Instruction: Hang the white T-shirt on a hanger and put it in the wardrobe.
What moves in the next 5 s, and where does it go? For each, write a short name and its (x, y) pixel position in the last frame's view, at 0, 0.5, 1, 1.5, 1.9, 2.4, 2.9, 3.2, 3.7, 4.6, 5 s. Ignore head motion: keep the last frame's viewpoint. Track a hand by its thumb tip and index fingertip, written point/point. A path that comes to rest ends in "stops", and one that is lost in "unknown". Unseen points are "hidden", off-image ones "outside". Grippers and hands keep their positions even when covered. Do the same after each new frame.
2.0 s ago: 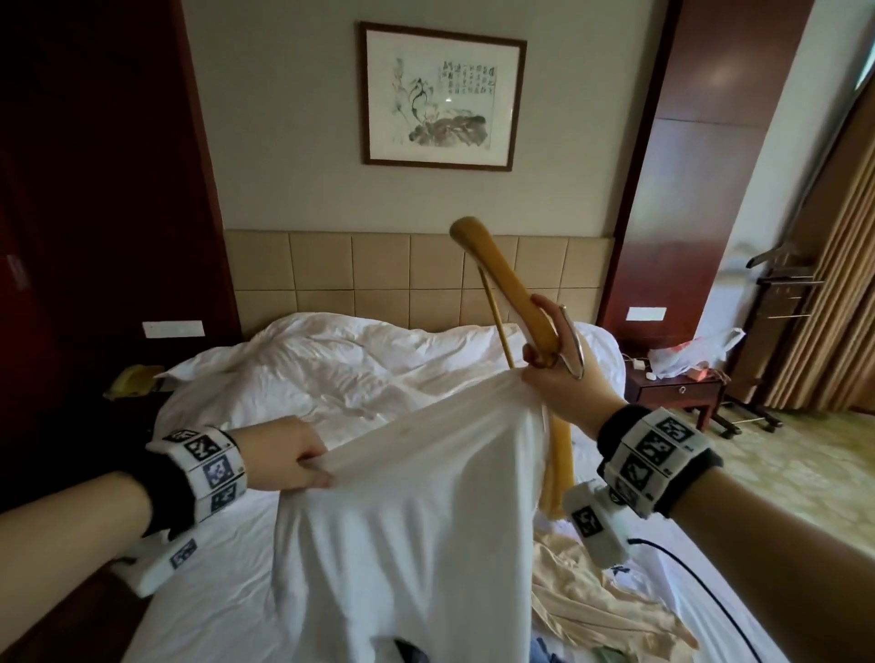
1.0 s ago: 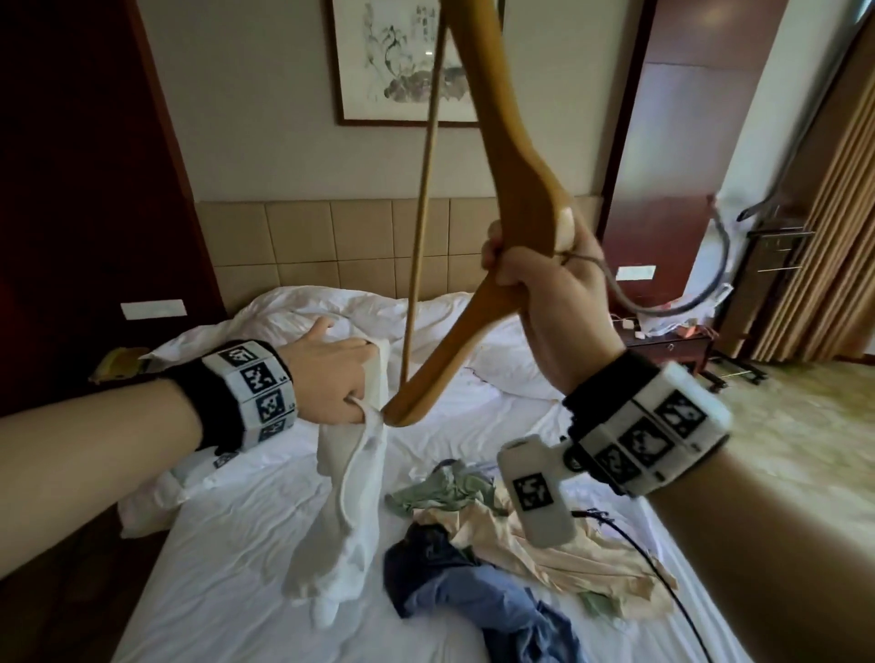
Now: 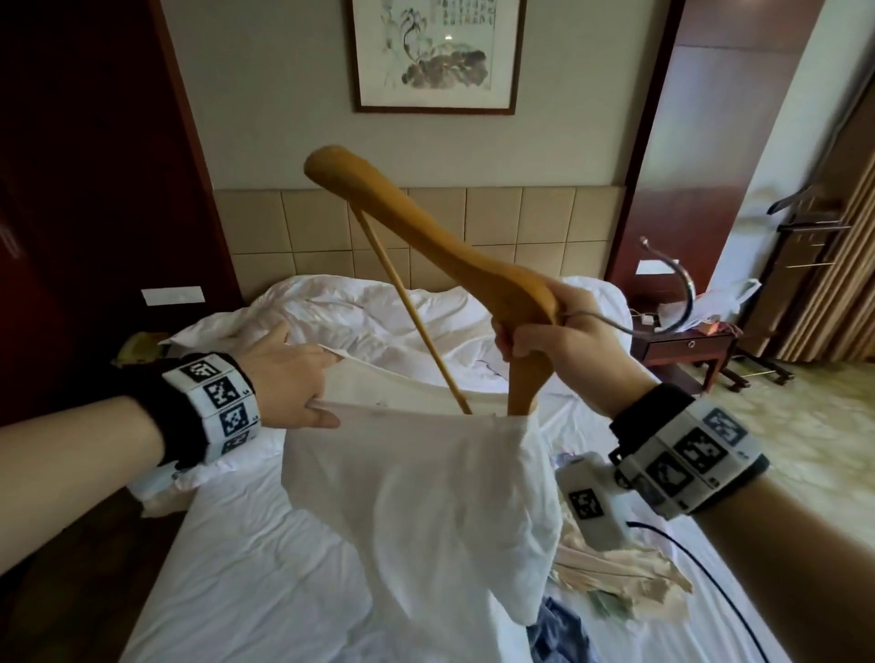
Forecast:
white T-shirt: (431, 513) (425, 525) (448, 544) (425, 549) (340, 583) outside hidden hidden hidden hidden hidden
light wooden hanger: (520, 301) (511, 419) (511, 404) (473, 368) (327, 388) outside hidden hidden hidden hidden hidden
left hand: (335, 424)/(285, 415) (260, 367)/(304, 392) (386, 398)/(418, 392) (411, 412)/(387, 395) (273, 436)/(242, 422) outside unknown
right hand: (515, 345)/(484, 274) (513, 459)/(500, 430) (498, 437)/(496, 428) (454, 388)/(451, 391) (384, 430)/(400, 421) outside unknown

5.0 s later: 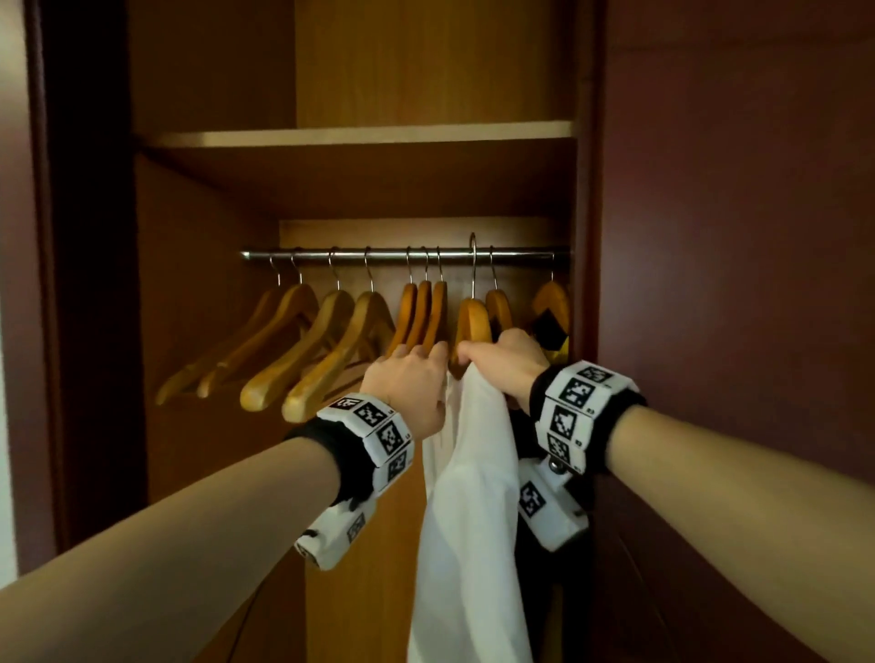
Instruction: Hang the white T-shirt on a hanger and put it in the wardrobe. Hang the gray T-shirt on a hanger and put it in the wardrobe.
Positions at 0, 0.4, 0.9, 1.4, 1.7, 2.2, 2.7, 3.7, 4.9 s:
white T-shirt: (469, 526) (445, 409) (407, 427) (231, 534) (231, 534) (231, 534) hidden hidden hidden
light wooden hanger: (473, 325) (458, 284) (447, 308) (428, 315) (428, 315) (428, 315) hidden hidden hidden
orange-brown wooden hanger: (437, 312) (437, 312) (419, 286) (373, 340) (349, 393) outside hidden hidden hidden
left hand: (445, 392)/(445, 345) (439, 329)/(439, 310) (428, 340)/(426, 313) (379, 374)/(371, 352) (350, 410)/(352, 358) outside unknown
right hand: (459, 352)/(472, 364) (448, 305)/(459, 309) (442, 315)/(457, 331) (384, 346)/(373, 357) (364, 428)/(359, 439) outside unknown

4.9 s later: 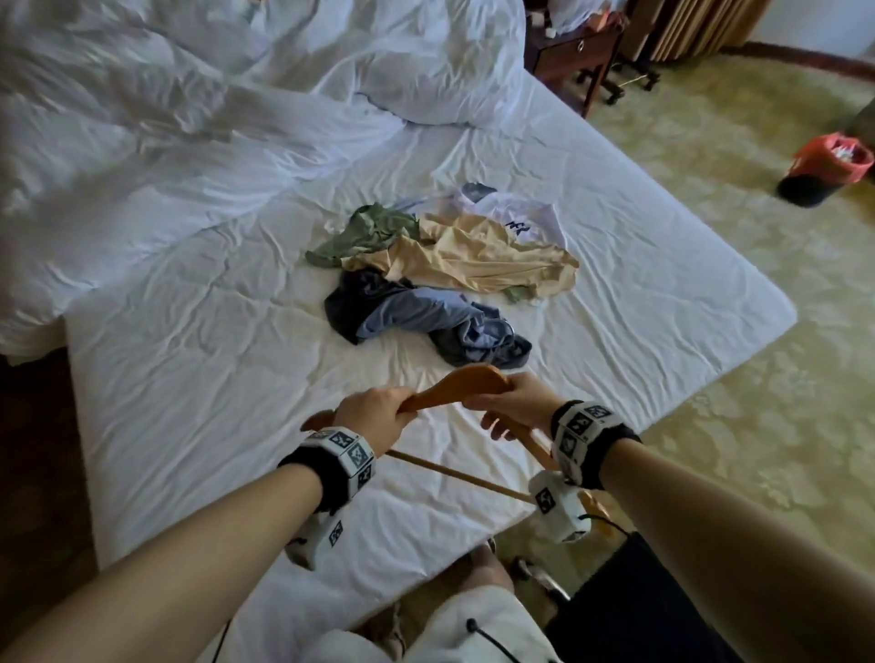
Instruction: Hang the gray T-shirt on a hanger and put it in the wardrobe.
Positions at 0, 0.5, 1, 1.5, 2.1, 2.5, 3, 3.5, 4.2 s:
blue-gray T-shirt: (437, 317) (439, 311) (440, 325) (453, 297) (413, 223) (392, 155) (374, 152) (469, 145) (416, 131)
orange-brown wooden hanger: (468, 384) (499, 271) (503, 295) (474, 272) (446, 99) outside outside outside outside
left hand: (419, 407)/(417, 396) (441, 313)/(437, 291) (448, 311)/(441, 318) (454, 271)/(451, 277) (406, 198)/(399, 159) (306, 87)/(308, 95) (218, 117)/(243, 127) (455, 201)/(455, 200) (452, 102)/(401, 139)
right hand: (464, 403)/(476, 408) (507, 253)/(503, 270) (508, 290)/(507, 298) (480, 296)/(473, 265) (472, 128)/(446, 96) (463, 4)/outside outside outside outside

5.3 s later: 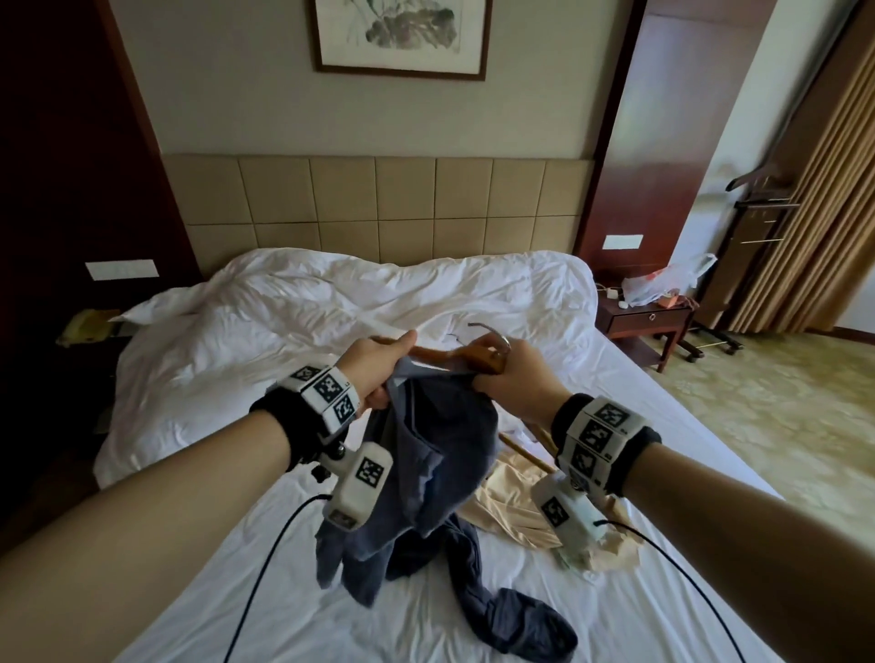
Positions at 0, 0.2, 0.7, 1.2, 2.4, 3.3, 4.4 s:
blue-gray T-shirt: (417, 458) (423, 462) (446, 494) (439, 471) (393, 456) (415, 503) (358, 506)
orange-brown wooden hanger: (479, 355) (472, 333) (528, 312) (535, 344) (474, 324) (473, 398) (324, 333)
left hand: (420, 329)/(403, 361) (445, 371)/(427, 382) (334, 436)/(396, 396) (356, 407)/(385, 357) (356, 347)/(368, 336) (327, 355)/(372, 366) (274, 387)/(252, 384)
right hand: (480, 383)/(466, 359) (473, 355)/(459, 333) (522, 332)/(518, 309) (535, 360)/(532, 344) (462, 335)/(450, 324) (456, 421)/(440, 411) (389, 386)/(408, 385)

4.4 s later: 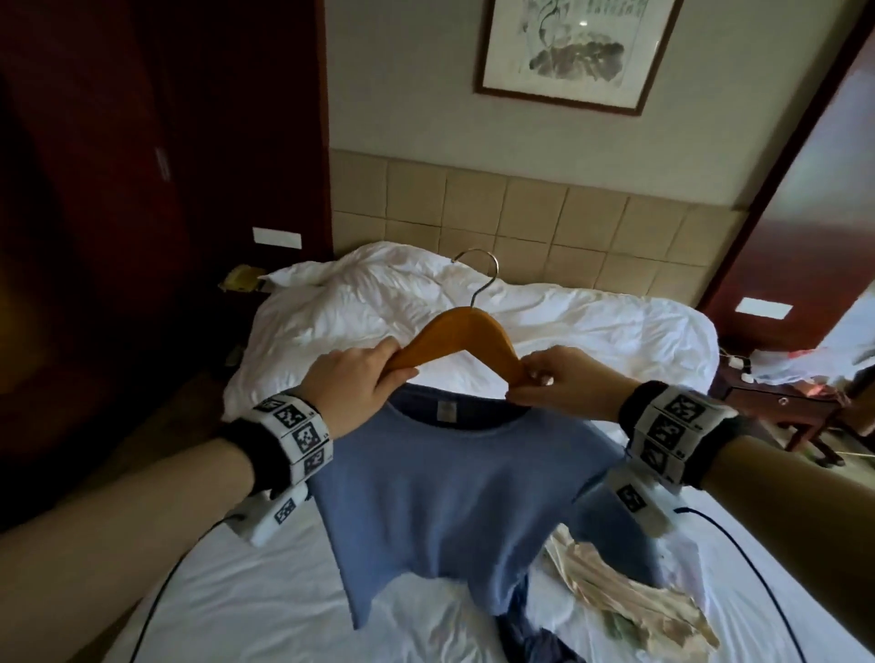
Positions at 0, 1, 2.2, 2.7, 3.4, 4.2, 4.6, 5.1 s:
blue-gray T-shirt: (458, 492) outside hidden hidden hidden hidden hidden hidden
orange-brown wooden hanger: (462, 335) outside hidden hidden hidden hidden hidden hidden
left hand: (415, 370)/(393, 363) outside unknown

